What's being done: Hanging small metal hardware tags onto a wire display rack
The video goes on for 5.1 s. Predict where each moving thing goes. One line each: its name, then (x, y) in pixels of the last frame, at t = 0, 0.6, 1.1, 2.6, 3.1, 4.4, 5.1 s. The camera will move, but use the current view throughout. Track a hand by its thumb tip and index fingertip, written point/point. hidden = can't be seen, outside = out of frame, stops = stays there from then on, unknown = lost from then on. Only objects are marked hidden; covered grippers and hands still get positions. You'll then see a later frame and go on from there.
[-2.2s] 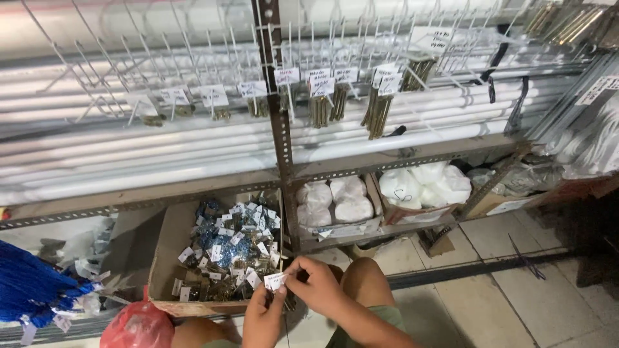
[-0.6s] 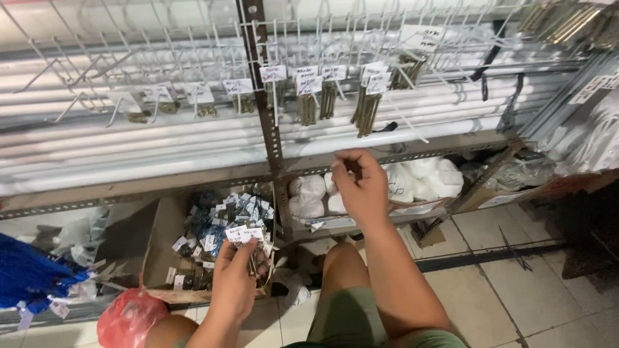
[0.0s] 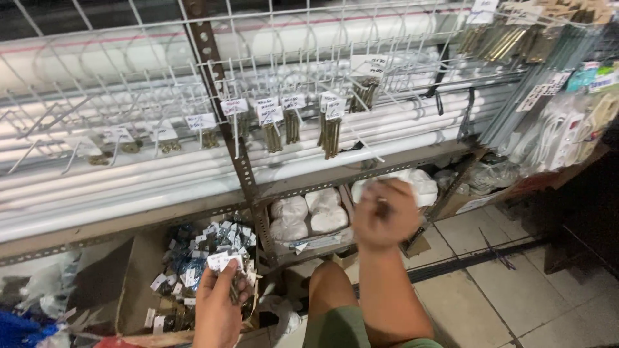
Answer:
bunch of long brass bolt packets: (331, 128) (331, 128) (329, 132) (380, 189) (387, 162) (360, 135) (346, 117)
labelled packets of short bolts: (227, 271) (233, 272) (270, 235) (328, 135) (325, 145) (349, 152) (334, 125)
left hand: (230, 266)/(232, 269) (253, 273)/(241, 270) (290, 238)/(282, 231) (324, 147)/(340, 108) (331, 155)/(321, 132) (369, 148)/(356, 141) (357, 122)/(338, 128)
right hand: (372, 187)/(375, 185) (380, 107)/(381, 99) (345, 108)/(329, 92) (391, 151)/(387, 154) (399, 127)/(391, 130) (368, 117)/(368, 113) (356, 96)/(362, 86)

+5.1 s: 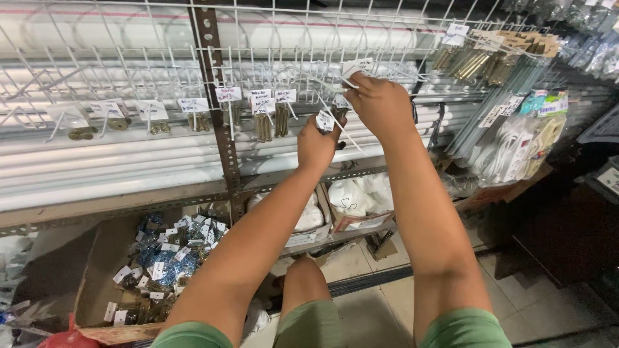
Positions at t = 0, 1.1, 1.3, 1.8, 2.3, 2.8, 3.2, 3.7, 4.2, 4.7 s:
bunch of long brass bolt packets: (339, 114) (355, 124) stops
slim packet of long brass bolts: (283, 113) (289, 118) (286, 124) (296, 131) (359, 189) (379, 181) (379, 182) (336, 136) (337, 122) (337, 122)
labelled packet of brass bolts: (263, 120) (263, 120) (263, 120) (263, 120) (263, 120) (263, 120) (263, 120) (263, 120) (263, 120) (275, 136)
labelled packets of short bolts: (325, 123) (248, 149) (248, 142) (248, 142) (245, 147) (247, 148) (248, 147) (249, 147) (254, 151) (255, 157)
left hand: (347, 121)/(328, 126) (261, 136)/(244, 129) (262, 130)/(245, 125) (264, 131)/(247, 128) (268, 136)/(252, 131) (266, 135)/(252, 131) (268, 136)/(253, 133) (269, 137)/(255, 133) (269, 145)/(259, 138) (271, 151)/(265, 143)
right hand: (349, 96)/(354, 87) (291, 109)/(301, 99) (288, 106)/(296, 103) (301, 107)/(300, 109) (362, 172)/(365, 172) (381, 156)/(382, 156) (377, 159)/(378, 162) (337, 118)/(339, 121) (285, 150)/(291, 140) (286, 132)/(281, 131)

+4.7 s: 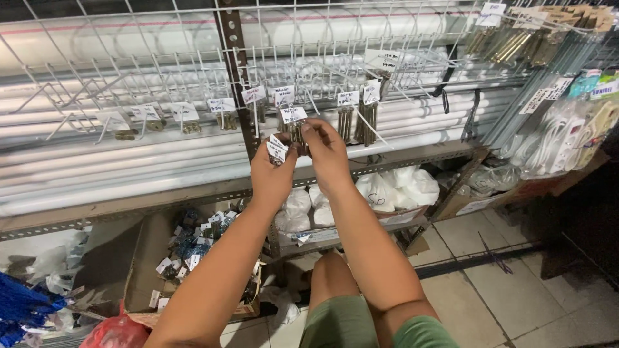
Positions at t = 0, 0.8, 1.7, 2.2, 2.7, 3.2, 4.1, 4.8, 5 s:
labelled packet of brass bolts: (295, 130) (336, 146) (324, 139) (322, 141) (311, 121) (309, 110) stops
labelled packet of brass bolts: (284, 98) (284, 98) (284, 98) (284, 98) (284, 98) (286, 110) (314, 147) (319, 129) (317, 128)
labelled packets of short bolts: (277, 151) (291, 162) (284, 145) (277, 142) (274, 152) (275, 132) (287, 157) (297, 140) (294, 142)
left hand: (292, 145)/(287, 136) (311, 157)/(305, 152) (304, 132)/(294, 131) (297, 129)/(287, 129) (301, 146)/(284, 143) (289, 119)/(273, 110) (304, 143)/(302, 144) (309, 121)/(304, 122) (310, 125)/(304, 124)
right hand: (306, 125)/(301, 125) (338, 137)/(340, 142) (324, 123)/(326, 132) (322, 125)/(325, 135) (316, 106)/(318, 117) (305, 139)/(318, 130) (317, 140)/(316, 145) (323, 120)/(319, 127) (318, 120)/(315, 125)

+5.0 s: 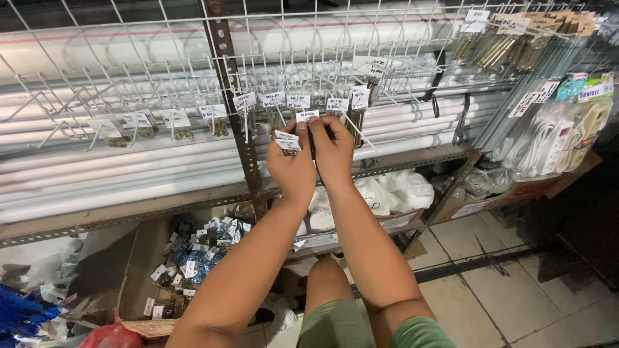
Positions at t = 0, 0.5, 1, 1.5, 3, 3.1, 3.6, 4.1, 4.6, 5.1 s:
labelled packet of brass bolts: (309, 129) (299, 110) (300, 107) (300, 107) (300, 107) (300, 107) (300, 107) hidden hidden hidden
labelled packet of brass bolts: (274, 109) (274, 109) (275, 107) (278, 114) (311, 132) (310, 132) (311, 129) (300, 118) stops
labelled packets of short bolts: (287, 143) (279, 128) (267, 134) (267, 127) (292, 142) (290, 141) (292, 141) (277, 151) (275, 184) (270, 160)
left hand: (303, 127)/(296, 125) (294, 116)/(283, 113) (275, 121)/(258, 111) (279, 118)/(265, 112) (303, 126)/(300, 131) (304, 126)/(299, 130) (306, 124)/(299, 129) (297, 139)/(284, 140) (273, 184)/(268, 173) (291, 143)/(277, 154)
right hand: (310, 121)/(307, 127) (305, 107)/(304, 113) (295, 128)/(293, 117) (294, 125)/(293, 113) (321, 123)/(319, 128) (320, 123)/(318, 128) (323, 121)/(321, 127) (310, 109)/(315, 116) (282, 177)/(282, 171) (304, 143)/(304, 141)

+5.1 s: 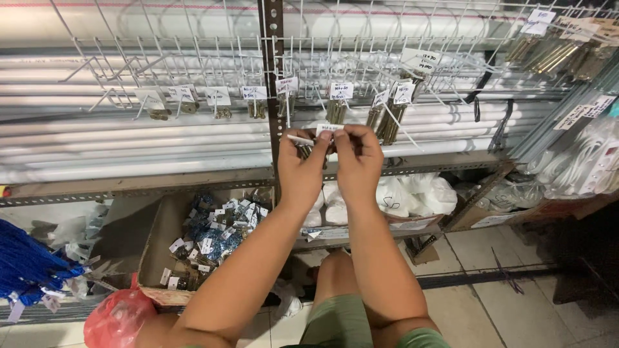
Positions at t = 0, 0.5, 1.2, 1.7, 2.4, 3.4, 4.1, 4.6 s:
labelled packets of short bolts: (301, 146) (296, 134) (294, 111) (317, 153) (326, 124) (313, 109) hidden hidden
labelled packet of short bolts: (329, 138) (327, 125) (317, 98) (318, 93) (318, 93) hidden hidden hidden
left hand: (326, 132)/(310, 141) (318, 116)/(310, 128) (311, 92)/(300, 112) (308, 151)/(323, 151) (319, 117)/(318, 116) (311, 173)/(308, 156) (217, 279)/(212, 276) (210, 279)/(206, 276)
right hand: (338, 132)/(339, 130) (335, 116)/(336, 114) (328, 118)/(319, 101) (323, 150)/(321, 141) (340, 114)/(341, 112) (312, 170)/(313, 148) (279, 259)/(278, 253) (260, 255)/(257, 255)

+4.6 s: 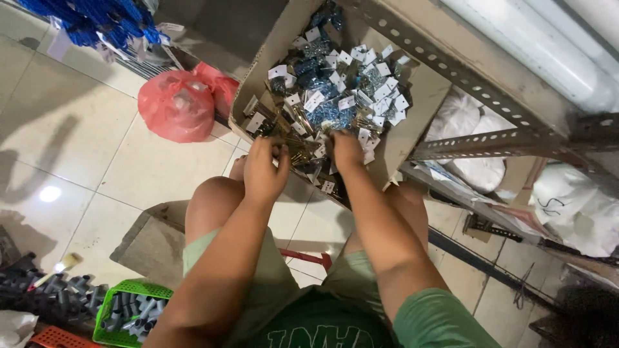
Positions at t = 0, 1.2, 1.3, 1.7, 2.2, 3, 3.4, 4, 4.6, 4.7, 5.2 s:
small labelled packet of screws: hidden (298, 139) (296, 139) (297, 138) (296, 135) (302, 137) (311, 146) (373, 198) (557, 180) outside outside
left hand: (285, 151)/(282, 145) (297, 139)/(298, 138) (295, 138)/(296, 138) (293, 137)/(297, 136) (295, 141)/(295, 133) (296, 138)/(298, 133) (303, 152)/(307, 146) (370, 204)/(371, 190) (551, 181)/(552, 173) outside outside
right hand: (335, 141)/(330, 137) (344, 152)/(343, 148) (345, 155)/(342, 152) (341, 152)/(339, 148) (343, 132)/(346, 130) (340, 134)/(337, 130) (317, 151)/(323, 145) (380, 198)/(383, 195) (567, 181)/(573, 175) outside outside

